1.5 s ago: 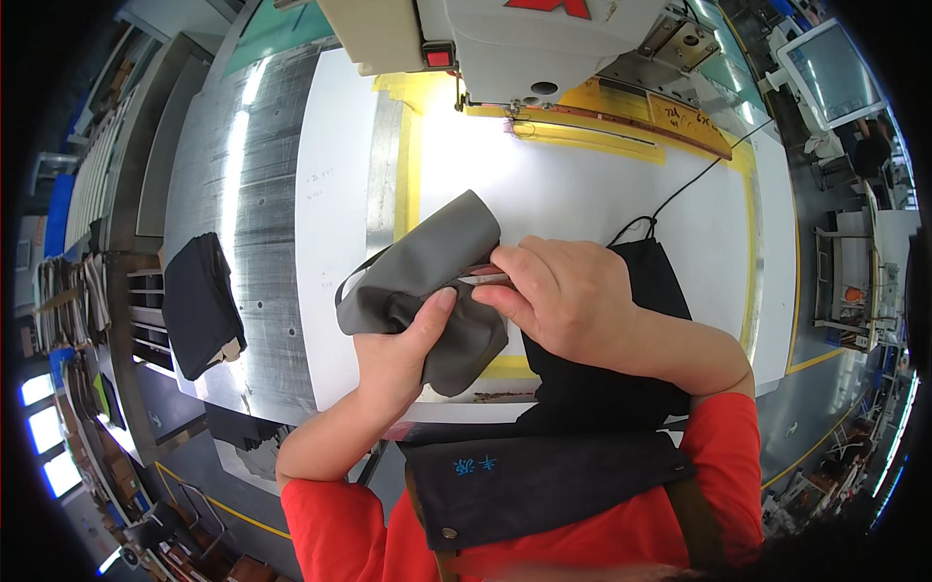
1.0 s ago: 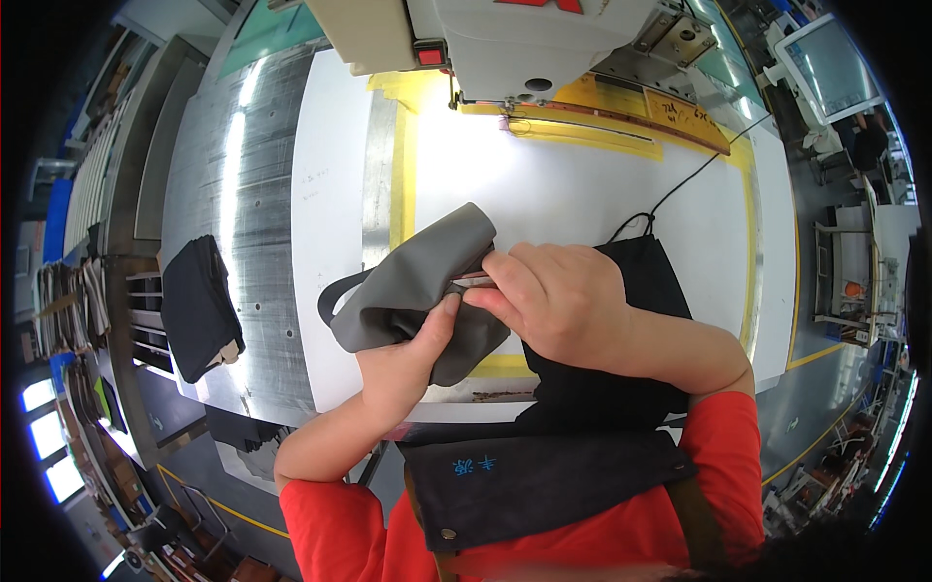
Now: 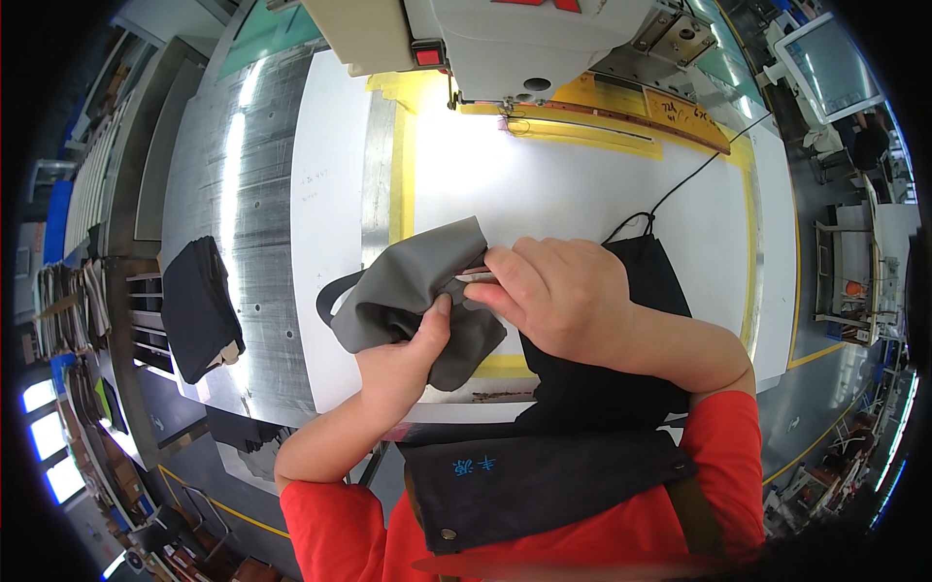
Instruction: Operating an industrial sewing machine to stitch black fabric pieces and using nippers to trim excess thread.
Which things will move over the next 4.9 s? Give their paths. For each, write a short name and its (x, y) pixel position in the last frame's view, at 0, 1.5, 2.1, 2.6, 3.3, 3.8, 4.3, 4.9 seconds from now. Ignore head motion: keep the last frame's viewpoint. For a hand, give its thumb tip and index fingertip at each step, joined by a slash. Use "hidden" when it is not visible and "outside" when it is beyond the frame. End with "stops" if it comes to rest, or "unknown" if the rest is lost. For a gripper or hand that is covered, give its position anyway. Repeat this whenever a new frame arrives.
black and gray fabric piece: (466, 343) (452, 349) (453, 349) (454, 346) (456, 344) (480, 337) (444, 351) (446, 353)
thread nippers on a cord: (478, 275) (482, 269) (480, 272) (480, 272) (480, 275) (520, 258) (484, 288) (487, 284)
left hand: (446, 302)/(429, 269) (429, 284)/(419, 259) (432, 287)/(417, 259) (436, 289)/(414, 260) (438, 291)/(422, 261) (470, 306)/(454, 261) (440, 286)/(436, 258) (441, 287)/(445, 261)
right hand: (476, 293)/(494, 261) (483, 284)/(500, 254) (479, 289)/(500, 260) (481, 290)/(501, 261) (481, 296)/(499, 270) (474, 273)/(496, 267) (481, 306)/(494, 267) (481, 301)/(498, 264)

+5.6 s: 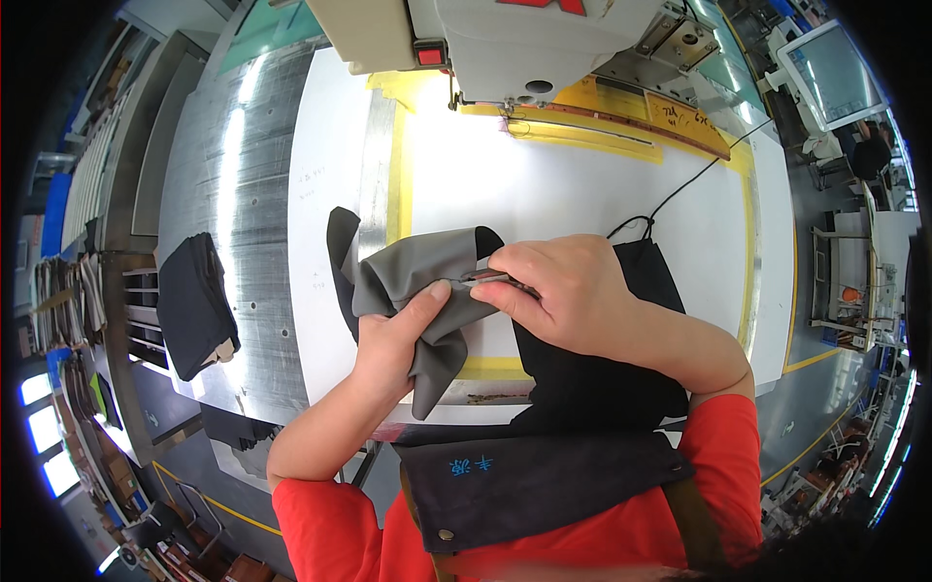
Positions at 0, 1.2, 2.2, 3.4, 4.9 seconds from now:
black and gray fabric piece with tab: (405, 265) (460, 408) (341, 349) (341, 349) (453, 219)
black and gray fabric piece: (443, 349) (497, 337) (657, 255) (573, 333) (566, 463)
thread nippers on a cord: (491, 279) (565, 320) (795, 217) (628, 272) (744, 246)
left hand: (443, 284)/(441, 256) (519, 359)/(493, 331) (480, 274)/(412, 161) (525, 321)/(518, 252) (490, 321)/(481, 299)
right hand: (483, 293)/(501, 275) (556, 345)/(564, 319) (735, 244)/(748, 221) (582, 266)/(581, 258) (478, 249)/(485, 258)

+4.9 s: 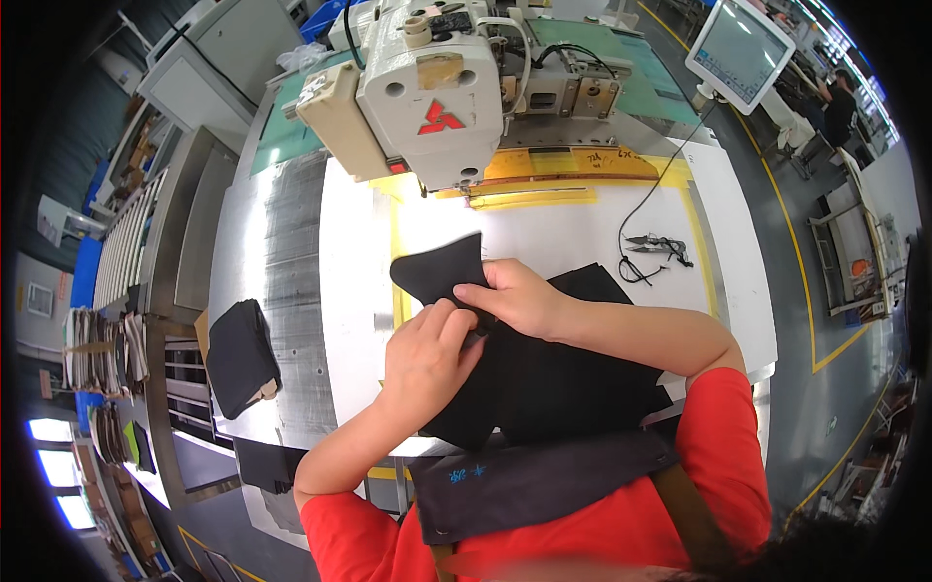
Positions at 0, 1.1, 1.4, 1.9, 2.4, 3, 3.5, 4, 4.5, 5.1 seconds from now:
black and gray fabric piece with tab: (441, 276) (466, 287) (458, 275) (459, 278) (449, 285) (482, 331) (480, 342) (444, 336) (435, 320) (448, 342)
left hand: (473, 346)/(460, 325) (462, 258)/(444, 265) (472, 264)/(452, 269) (441, 251)/(431, 256) (455, 265)/(439, 267) (499, 313)/(476, 313) (489, 316)/(465, 316) (435, 298)/(428, 288) (389, 274)/(392, 258) (428, 303)/(426, 288)
right hand: (454, 290)/(465, 300) (512, 244)/(507, 230) (519, 215)/(525, 215) (604, 188)/(616, 209) (608, 260)/(598, 230) (512, 270)/(529, 271) (510, 254)/(528, 260) (539, 241)/(523, 246) (551, 257)/(573, 266) (508, 269)/(522, 266)

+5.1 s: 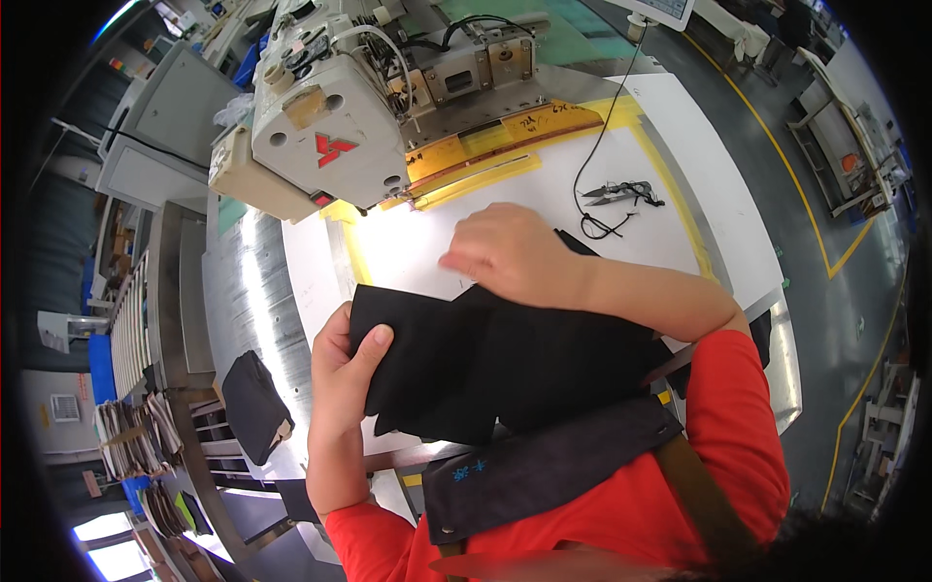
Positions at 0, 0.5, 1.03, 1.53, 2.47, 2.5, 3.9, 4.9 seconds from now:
black and gray fabric piece with tab: (415, 352) (302, 345) (320, 319) stops
black and gray fabric piece: (451, 422) (451, 422) (431, 362) (345, 240) (425, 266) (422, 268) (430, 181) (449, 158)
thread nippers on a cord: (616, 192) (616, 192) (616, 192) (643, 187) (717, 188) stops
left hand: (379, 324)/(378, 308) (292, 304)/(285, 308) (445, 366)/(410, 332) (340, 300)/(349, 298) (406, 283)/(385, 266) (410, 288)/(392, 272) (343, 243)/(335, 232) (485, 241)/(475, 198)
right hand: (452, 266)/(468, 258) (545, 293)/(535, 278) (487, 347)/(471, 340) (573, 231)/(564, 201) (497, 220)/(463, 219) (482, 222)/(448, 222) (490, 210)/(479, 199) (535, 199)/(517, 170)

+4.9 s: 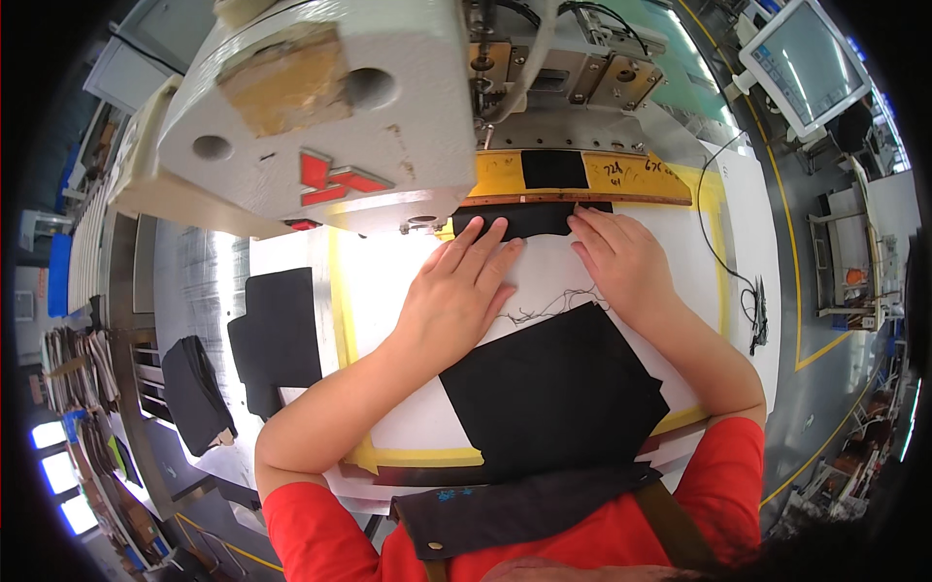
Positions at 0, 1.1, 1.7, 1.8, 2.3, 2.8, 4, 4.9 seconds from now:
black and gray fabric piece: (527, 217) (516, 214) (516, 211) (506, 213) (516, 214) stops
left hand: (507, 291)/(514, 237) (438, 209)/(398, 208) (408, 208)/(400, 213) (392, 211)/(385, 217) (151, 347)/(156, 338) (187, 382)/(170, 363) (498, 296)/(492, 222) unknown
right hand: (578, 254)/(573, 216) (545, 243)/(533, 230) (546, 243)/(532, 229) (544, 245)/(528, 230) (547, 247)/(535, 232) (546, 234)/(535, 219) (555, 286)/(563, 224) (543, 285)/(558, 224)

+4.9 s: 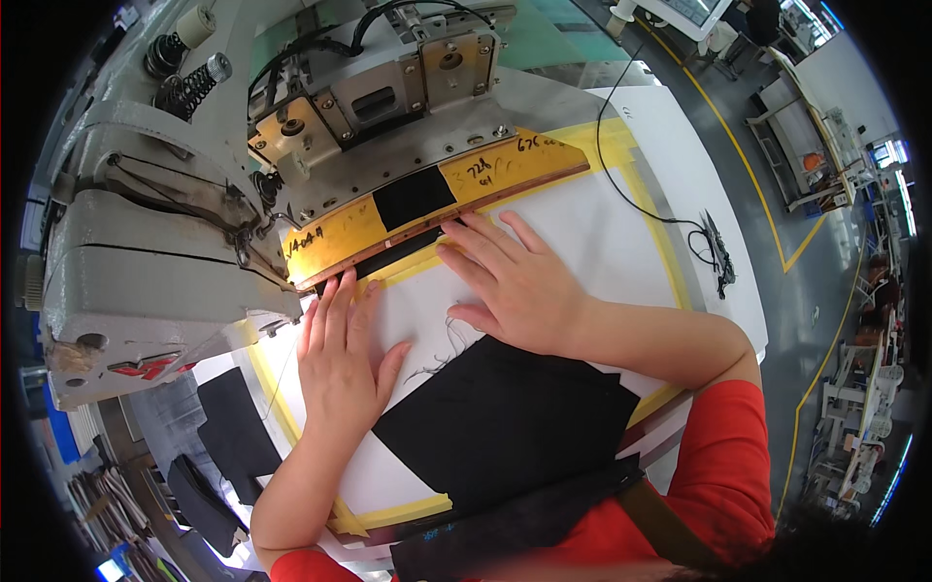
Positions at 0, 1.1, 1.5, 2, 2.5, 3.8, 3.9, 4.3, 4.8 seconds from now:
right hand: (458, 313)/(449, 246) (460, 316)/(451, 249) (460, 317)/(452, 251) (468, 308)/(461, 252) (465, 309)/(455, 254) (472, 309)/(463, 252) (471, 308)/(460, 254) (479, 303)/(467, 251) (478, 302)/(465, 248)

